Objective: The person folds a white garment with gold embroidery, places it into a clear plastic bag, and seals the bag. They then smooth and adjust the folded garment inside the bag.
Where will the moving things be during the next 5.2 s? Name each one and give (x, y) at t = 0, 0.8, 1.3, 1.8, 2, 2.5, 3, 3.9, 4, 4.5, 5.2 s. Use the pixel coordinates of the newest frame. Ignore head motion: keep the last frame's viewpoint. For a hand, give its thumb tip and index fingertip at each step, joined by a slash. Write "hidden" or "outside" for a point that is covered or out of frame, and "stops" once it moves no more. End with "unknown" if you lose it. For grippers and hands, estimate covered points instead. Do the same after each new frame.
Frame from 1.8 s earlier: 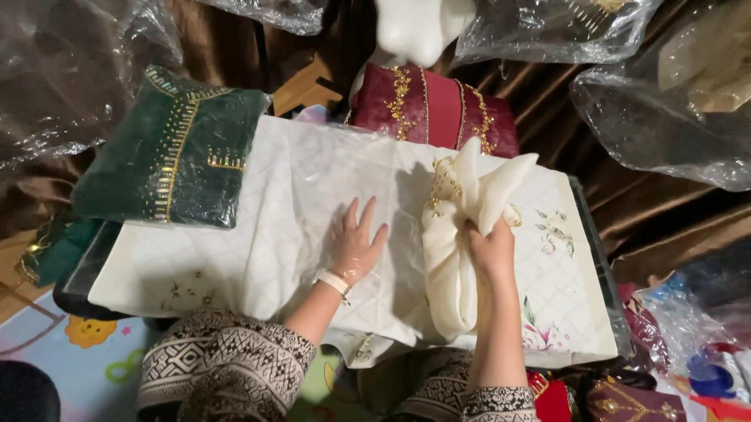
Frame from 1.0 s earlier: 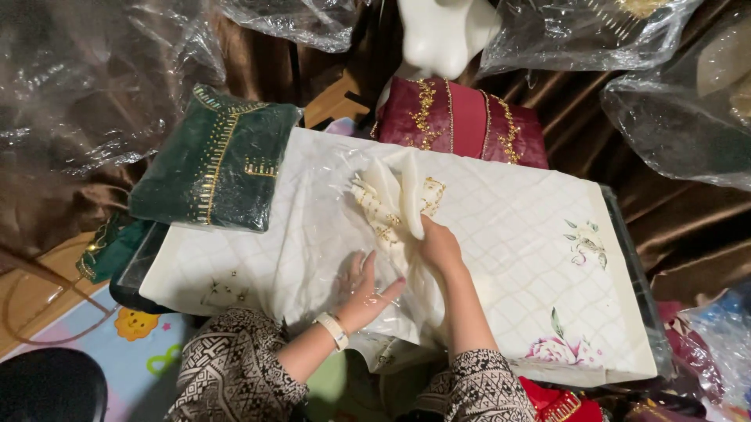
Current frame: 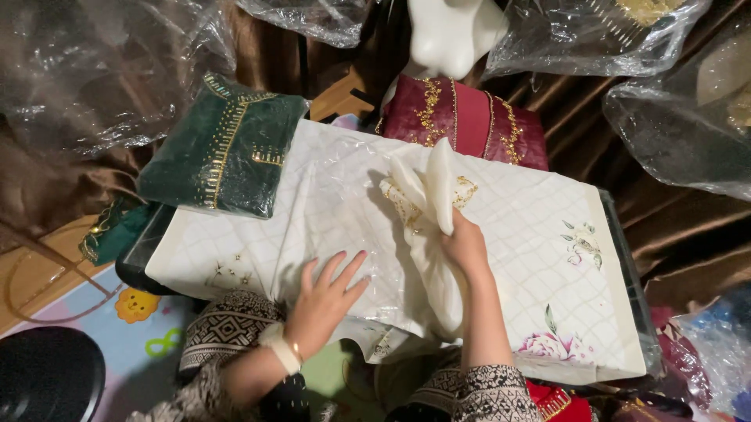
white garment with gold embroidery: (432, 232) (467, 219) (402, 245) (412, 250) (447, 241) (444, 259) (447, 245) (400, 245) (399, 245) (414, 248) (459, 263)
clear plastic bag: (358, 229) (362, 158) (346, 155) (352, 157) (347, 163) (354, 189) (327, 185) stops
left hand: (339, 296)/(368, 275) (380, 187)/(391, 168) (389, 177)/(393, 167) (361, 197)/(383, 188) (351, 215)/(372, 208) (357, 255)/(354, 244) (402, 210)/(392, 190) (419, 220)/(386, 193) (417, 217)/(382, 190) (429, 232)/(397, 193) (353, 265)/(361, 272)
right hand: (450, 238)/(441, 207) (481, 242)/(480, 229) (430, 269)/(425, 248) (442, 265)/(436, 241) (469, 248)/(471, 232) (464, 240)/(475, 233) (464, 228)/(479, 215) (396, 224)/(420, 229) (412, 235)/(411, 229) (411, 215)/(433, 225) (464, 244)/(472, 239)

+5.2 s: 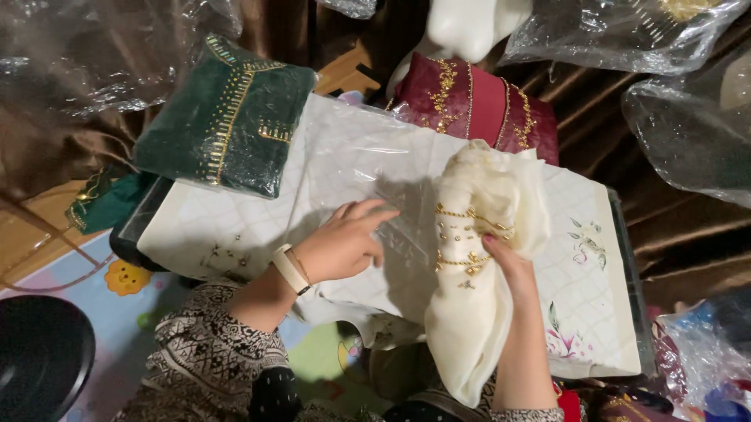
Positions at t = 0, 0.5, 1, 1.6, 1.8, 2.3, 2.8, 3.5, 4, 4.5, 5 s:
white garment with gold embroidery: (473, 260) (442, 274) (415, 292) (396, 281) (396, 270) (411, 259) (409, 259) (415, 251) (417, 242) (407, 237) (418, 235)
clear plastic bag: (366, 178) (365, 171) (377, 172) (373, 179) (384, 185) (407, 190) (389, 194) (405, 215) (411, 232) (407, 234) (420, 233)
left hand: (367, 255)/(374, 262) (375, 219)/(386, 211) (360, 221)/(399, 202) (398, 251)/(433, 230) (407, 267)/(448, 257) (394, 286)/(429, 288) (381, 182)/(358, 184) (388, 205)/(402, 226) (408, 226)/(411, 251) (386, 224)/(414, 247) (374, 224)/(400, 237)
right hand: (481, 242)/(488, 237) (438, 272)/(452, 255) (408, 283)/(415, 258) (401, 258)/(405, 245) (404, 252)/(406, 237) (412, 233)/(421, 217) (415, 233)/(428, 209) (415, 215)/(433, 199) (420, 200)/(435, 187) (412, 190)/(438, 184) (446, 200)/(462, 186)

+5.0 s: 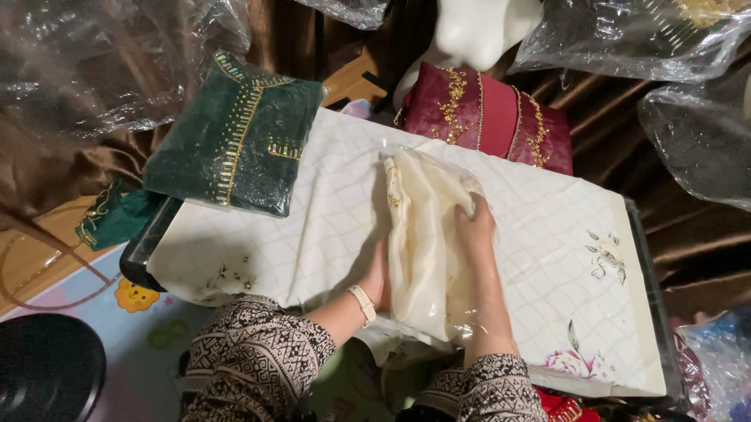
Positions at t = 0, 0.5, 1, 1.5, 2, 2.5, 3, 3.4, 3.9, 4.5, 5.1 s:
left hand: (383, 234)/(410, 245) (384, 230)/(414, 246) (382, 235)/(417, 253) (382, 236)/(418, 252) (399, 253)/(414, 248) (422, 304)/(405, 243) (410, 268)/(413, 240) (428, 241)/(399, 235) (410, 273)/(401, 225) (418, 269)/(402, 221) (412, 266)/(401, 221)
right hand: (456, 208)/(472, 193) (432, 227)/(428, 216) (454, 236)/(457, 212) (448, 248)/(451, 221) (439, 250)/(462, 218) (399, 225)/(411, 206) (406, 211)/(413, 194) (427, 209)/(439, 184) (464, 180)/(470, 177) (441, 199)/(446, 170) (449, 187)/(461, 173)

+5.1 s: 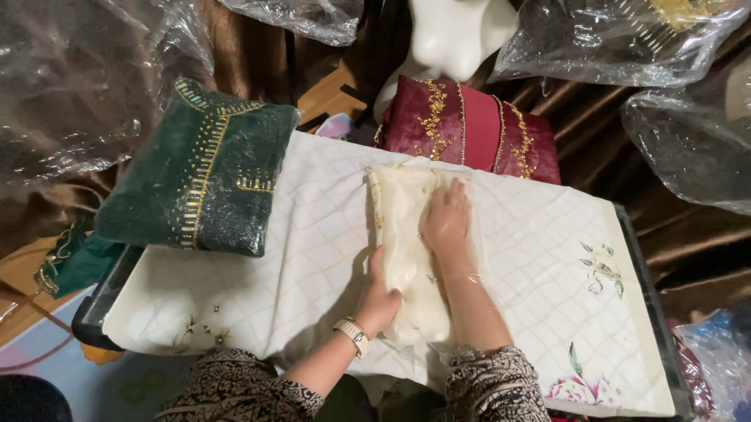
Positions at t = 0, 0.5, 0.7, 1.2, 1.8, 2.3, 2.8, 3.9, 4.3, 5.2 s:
white garment with gold embroidery: (414, 252) (412, 251) (414, 251) (410, 246) (404, 233) (409, 234) (414, 237) (415, 247) (424, 250) (420, 252)
clear plastic bag: (424, 260) (421, 257) (422, 258) (422, 255) (415, 248) (413, 248) (418, 252) (416, 263) (427, 256) (421, 263)
left hand: (396, 295)/(382, 246) (389, 302)/(380, 249) (394, 298)/(380, 246) (409, 278)/(376, 247) (403, 279)/(379, 244) (393, 278)/(373, 241) (402, 268)/(369, 237) (384, 283)/(377, 248) (428, 367)/(442, 351) (412, 319)/(414, 290)
right hand: (430, 204)/(441, 188) (430, 193)/(450, 181) (433, 192)/(450, 177) (376, 212)/(374, 193) (379, 200)/(381, 181) (422, 215)/(440, 195) (379, 240)/(377, 212) (432, 313)/(441, 277) (450, 345)/(448, 302) (469, 334)/(476, 327)

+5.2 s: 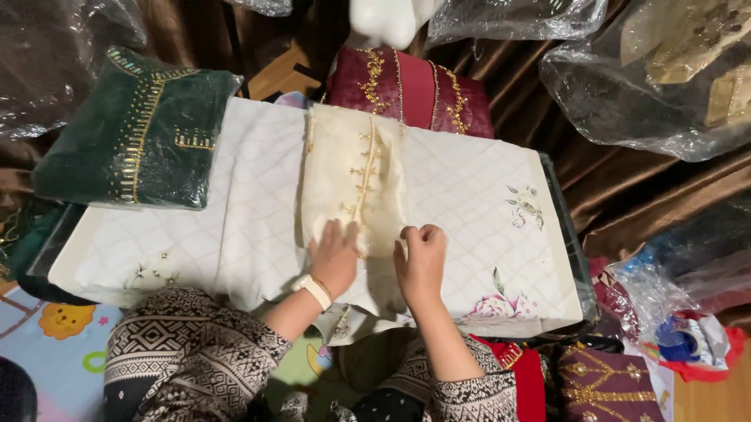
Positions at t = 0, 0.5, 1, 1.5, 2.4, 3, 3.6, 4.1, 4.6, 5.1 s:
white garment with gold embroidery: (353, 182) (349, 178) (361, 179) (361, 180) (370, 169) (369, 167) (364, 170) (364, 172) (363, 169) (375, 181)
clear plastic bag: (354, 191) (350, 184) (363, 185) (360, 187) (369, 176) (368, 174) (363, 176) (364, 179) (363, 175) (376, 188)
left hand: (356, 247)/(355, 221) (408, 192)/(399, 184) (415, 205)/(413, 196) (401, 206)/(409, 166) (435, 157)/(439, 144) (428, 163)/(438, 140) (422, 171)/(433, 161) (426, 168)/(431, 152) (427, 171)/(444, 160) (411, 171)/(418, 148)
right hand: (396, 244)/(399, 235) (386, 239)/(382, 217) (363, 228)/(357, 215) (422, 208)/(425, 194) (439, 156)/(435, 151) (430, 164)/(437, 157) (418, 170)/(422, 158) (421, 167)/(427, 155) (417, 169)/(416, 157) (436, 175)/(445, 165)

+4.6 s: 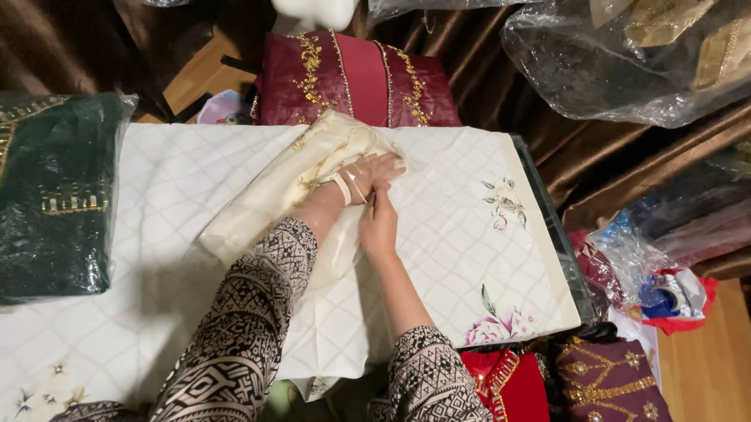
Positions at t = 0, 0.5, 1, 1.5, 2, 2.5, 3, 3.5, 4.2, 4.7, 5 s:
white garment with gold embroidery: (307, 197) (325, 208) (311, 201) (312, 206) (314, 206) (318, 210) (313, 209) (313, 200) (299, 204) (316, 211) (321, 210)
clear plastic bag: (309, 204) (328, 216) (313, 209) (314, 215) (314, 215) (317, 219) (310, 217) (312, 204) (298, 207) (317, 214) (324, 213)
left hand: (388, 186)/(407, 171) (368, 189)/(374, 160) (376, 206)/(385, 178) (366, 210)/(374, 191) (359, 238)/(369, 212) (364, 275)/(362, 238) (310, 215)/(295, 184) (289, 255)/(282, 223) (263, 265)/(266, 231) (245, 292)/(252, 277) (251, 287)/(251, 275)
right hand: (372, 196)/(370, 179) (397, 195)/(407, 180) (392, 195)/(402, 183) (394, 199)/(402, 185) (389, 206)/(401, 189) (382, 213)/(403, 191) (370, 220)/(381, 188) (312, 270)/(309, 237) (307, 316)/(267, 281) (363, 304)/(330, 274) (353, 303)/(327, 270)

